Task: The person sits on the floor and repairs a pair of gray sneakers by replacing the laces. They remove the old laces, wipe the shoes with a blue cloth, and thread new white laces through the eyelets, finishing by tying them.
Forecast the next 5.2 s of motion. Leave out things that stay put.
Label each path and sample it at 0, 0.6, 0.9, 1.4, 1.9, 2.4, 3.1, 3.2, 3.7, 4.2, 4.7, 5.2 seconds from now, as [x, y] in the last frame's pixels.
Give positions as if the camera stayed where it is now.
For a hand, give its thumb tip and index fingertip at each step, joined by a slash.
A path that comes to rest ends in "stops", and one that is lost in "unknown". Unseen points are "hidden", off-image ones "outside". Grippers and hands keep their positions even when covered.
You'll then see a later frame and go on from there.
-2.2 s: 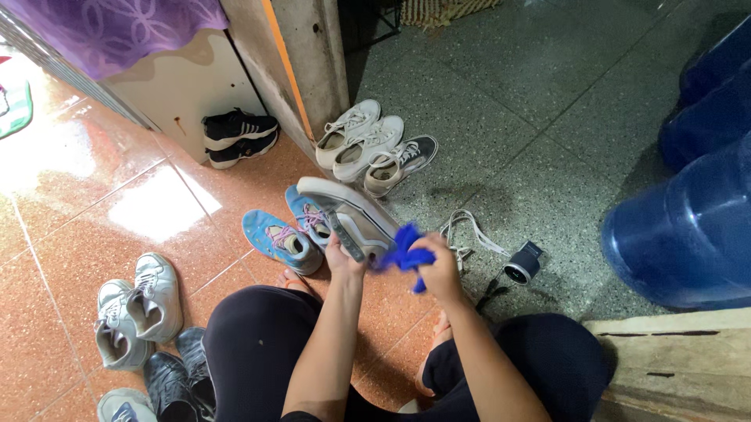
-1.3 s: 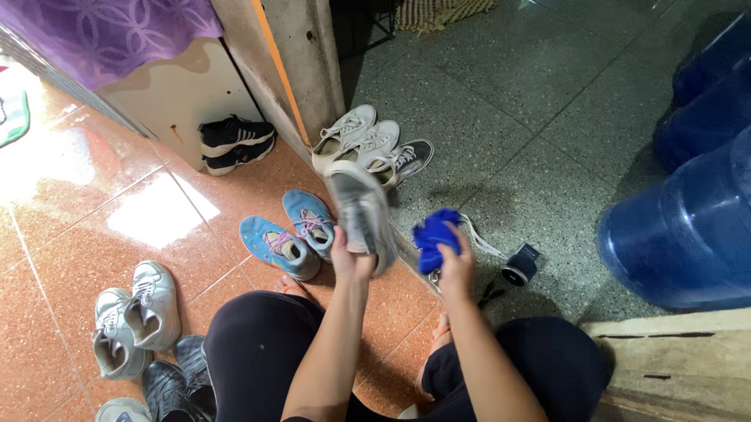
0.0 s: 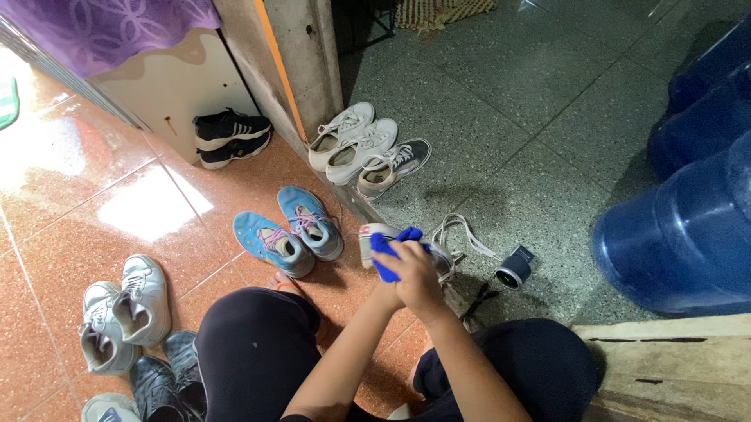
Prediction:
gray sneaker: [399, 251] [366, 244] [379, 226] [421, 203] [423, 199] [423, 199] [421, 205] [425, 207] [426, 202] [423, 213] stops
blue cloth: [394, 251] [405, 244] [469, 229] [578, 271] [564, 278] stops
white shoelace: [458, 238] [458, 238] [458, 238] [458, 238] [458, 238] [458, 238] [458, 238] [462, 231] [455, 222] [470, 210] [443, 245] [431, 251]
small black handheld device: [515, 267] [515, 267] [515, 267] [515, 267] [510, 265] [514, 269] [498, 276] stops
left hand: [427, 277]/[432, 266] [391, 243]/[390, 231] [359, 221]/[373, 217] [404, 197]/[410, 198] [420, 208]/[421, 204] [425, 217]/[425, 211] [422, 232]/[424, 221] [425, 235]/[426, 223] [428, 234]/[427, 229] [463, 229]/[464, 213] [443, 232]/[447, 230] [436, 231]/[440, 231]
right hand: [391, 272]/[376, 259] [416, 264]/[400, 250] [479, 231]/[478, 211] [513, 249]/[526, 244] [502, 279]/[507, 255] [510, 289]/[501, 266] [484, 267]/[490, 244] [475, 256]/[479, 240] [477, 237]/[475, 232] [463, 219]/[464, 214] [453, 221]/[450, 215] [444, 223]/[438, 216]

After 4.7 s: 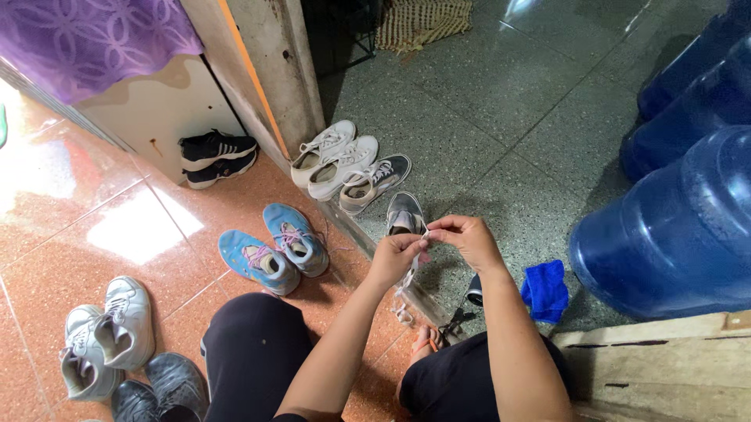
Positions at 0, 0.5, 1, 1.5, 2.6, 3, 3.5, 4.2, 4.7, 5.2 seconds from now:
gray sneaker: [405, 223] [405, 223] [405, 223] [405, 223] [405, 223] [405, 223] [405, 223] [408, 251] [406, 258] [406, 258]
white shoelace: [415, 258] [410, 262] [412, 257] [433, 224] [460, 250] [480, 264] [493, 203] [456, 181] [451, 187] [451, 189]
left hand: [424, 245]/[429, 242] [418, 243]/[422, 243] [416, 245]/[419, 240] [381, 246]/[387, 247] [304, 281]/[315, 278] [360, 309]/[361, 308] [468, 208]/[463, 183] [401, 255]/[410, 248] [416, 227]/[415, 228] [387, 212]/[387, 213]
right hand: [434, 233]/[431, 228] [425, 236]/[419, 229] [422, 241]/[418, 237] [493, 200]/[491, 201] [654, 224]/[654, 224] [632, 214]/[632, 212] [557, 190]/[558, 187] [437, 224]/[438, 223] [421, 228]/[420, 226] [449, 218]/[450, 218]

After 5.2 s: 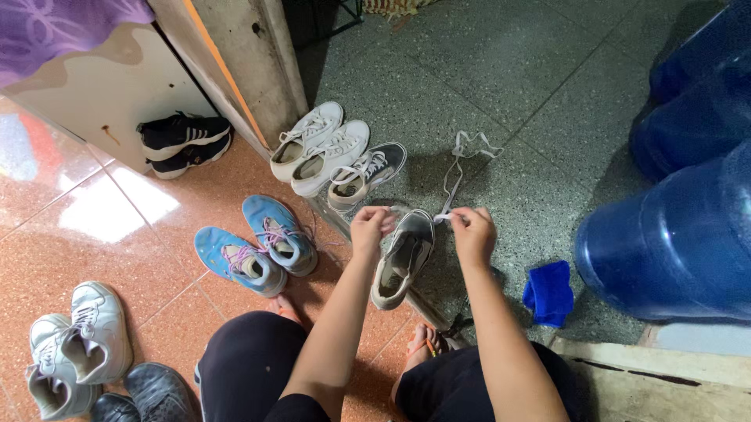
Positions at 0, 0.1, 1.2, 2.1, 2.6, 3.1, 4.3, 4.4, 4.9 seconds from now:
left hand: [382, 209]/[383, 209] [382, 213]/[381, 215] [413, 249]/[413, 238] [407, 254]/[407, 245] [412, 250]/[414, 244] [414, 250]/[418, 246] [417, 248]/[414, 245] [411, 240]/[410, 238] [418, 226]/[417, 223]
right hand: [451, 217]/[453, 216] [453, 218]/[453, 218] [431, 237]/[432, 237] [423, 240]/[424, 238] [423, 245]/[424, 243] [429, 246]/[425, 244] [413, 260]/[423, 240] [415, 258]/[425, 241] [425, 229]/[422, 225]

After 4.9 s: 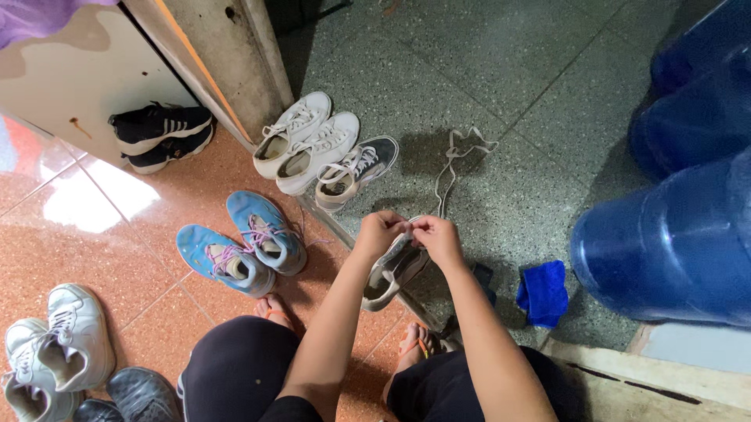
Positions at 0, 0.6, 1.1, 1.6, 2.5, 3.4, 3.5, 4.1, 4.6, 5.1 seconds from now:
left hand: [405, 224]/[404, 222] [403, 227]/[401, 221] [404, 249]/[399, 237] [393, 248]/[399, 244] [393, 251]/[394, 243] [405, 248]/[403, 248] [406, 249]/[403, 248] [406, 251]/[400, 251] stops
right hand: [413, 228]/[410, 224] [409, 230]/[410, 228] [425, 226]/[426, 224] [413, 234]/[412, 235] [407, 240]/[410, 237] [412, 244]/[415, 243] [416, 244]/[416, 239] [415, 246]/[427, 250] [414, 248]/[413, 254] [413, 247]/[413, 257]

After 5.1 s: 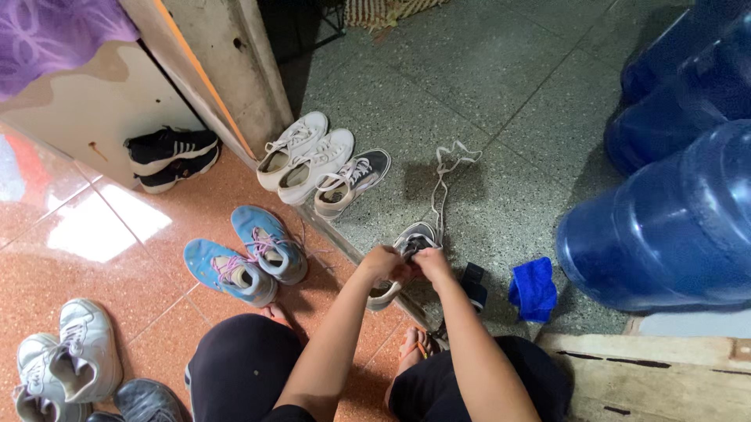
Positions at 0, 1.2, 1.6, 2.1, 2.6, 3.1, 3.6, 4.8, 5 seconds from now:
gray sneaker: [404, 260] [394, 242] [414, 240] [411, 244] [413, 255] [413, 249] [410, 241] [400, 263] [401, 262]
white shoelace: [441, 193] [444, 194] [432, 226] [404, 254] [406, 241] [410, 232] [418, 246] [390, 250] [397, 246]
left hand: [401, 259]/[404, 259] [402, 269]/[386, 269] [393, 307]/[396, 305] [360, 323]/[371, 330] [389, 233]/[392, 239] [404, 244]/[403, 247] [407, 278]/[411, 283] [390, 255]/[384, 250] [395, 259]/[395, 239]
right hand: [412, 253]/[412, 261] [381, 267]/[405, 248] [405, 253]/[430, 239] [404, 249]/[425, 221] [414, 249]/[409, 245] [413, 248]/[421, 240] [400, 242]/[425, 231] [404, 268]/[407, 244] [417, 249]/[417, 233]

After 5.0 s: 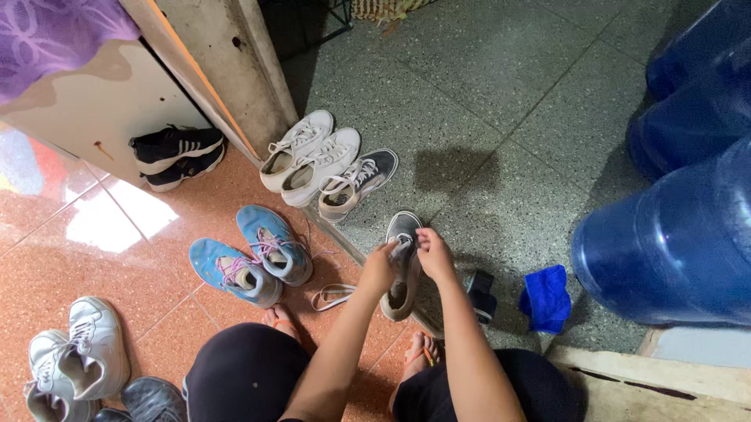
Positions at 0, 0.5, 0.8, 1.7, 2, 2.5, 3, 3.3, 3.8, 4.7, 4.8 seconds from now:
white shoelace: [398, 247] [400, 253] [404, 255] [403, 252] [408, 250] [410, 258] [423, 243] [418, 259] [416, 251] [433, 216] [446, 219]
left hand: [395, 261]/[396, 241] [393, 262]/[396, 243] [401, 253]/[398, 250] [397, 261]/[399, 250] [402, 260]/[401, 255] [400, 251]/[400, 248] [410, 264]/[401, 265] [401, 298]/[390, 296] [384, 268]/[380, 275] [354, 238]/[353, 245] [363, 274]/[360, 274]
right hand: [419, 250]/[419, 233] [416, 246]/[418, 245] [425, 246]/[425, 245] [417, 253]/[416, 249] [422, 248]/[421, 244] [422, 261]/[420, 251] [442, 225]/[444, 222] [444, 227]/[445, 221] [451, 220]/[455, 214] [483, 214]/[486, 209] [484, 212]/[488, 206]

